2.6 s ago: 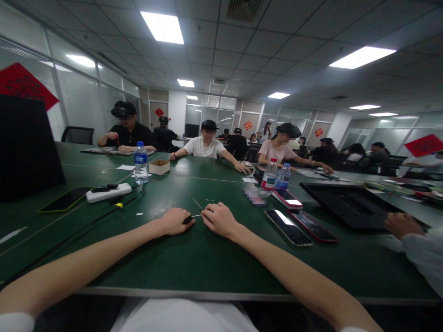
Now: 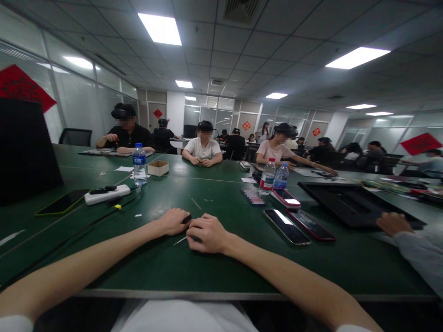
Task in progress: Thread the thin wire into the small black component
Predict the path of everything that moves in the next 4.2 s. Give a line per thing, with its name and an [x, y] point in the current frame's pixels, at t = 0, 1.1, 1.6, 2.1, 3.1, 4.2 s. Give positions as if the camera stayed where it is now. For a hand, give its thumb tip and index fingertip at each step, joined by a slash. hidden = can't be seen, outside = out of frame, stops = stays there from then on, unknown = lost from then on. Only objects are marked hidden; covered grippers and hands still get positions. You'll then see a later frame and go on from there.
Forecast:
thin metal wire tool: [182, 240] [197, 216] stops
right hand: [190, 238]/[190, 237] [202, 217]/[202, 217] [202, 217]/[203, 217] [202, 217]/[202, 217] stops

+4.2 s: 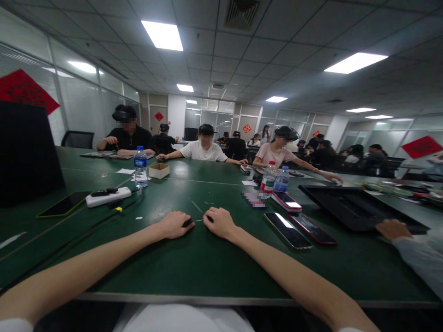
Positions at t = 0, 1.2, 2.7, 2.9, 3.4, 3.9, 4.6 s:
thin metal wire tool: [199, 220] [197, 221] [197, 221] [197, 221] [197, 221] [182, 253] [195, 224]
right hand: [204, 217]/[205, 219] [201, 220]/[202, 221] [201, 221]/[201, 222] [202, 221]/[202, 222] [203, 221]/[202, 221] [189, 250]/[190, 249] [199, 226]/[200, 226]

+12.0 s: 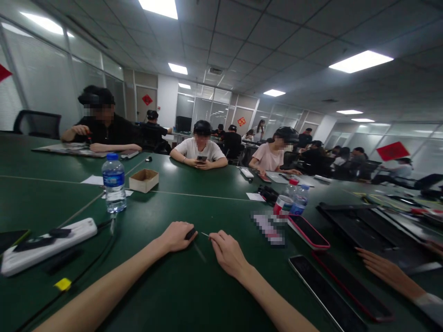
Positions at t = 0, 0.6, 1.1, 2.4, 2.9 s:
thin metal wire tool: [205, 234] [198, 230] stops
right hand: [214, 240]/[210, 238] [203, 228]/[207, 233] stops

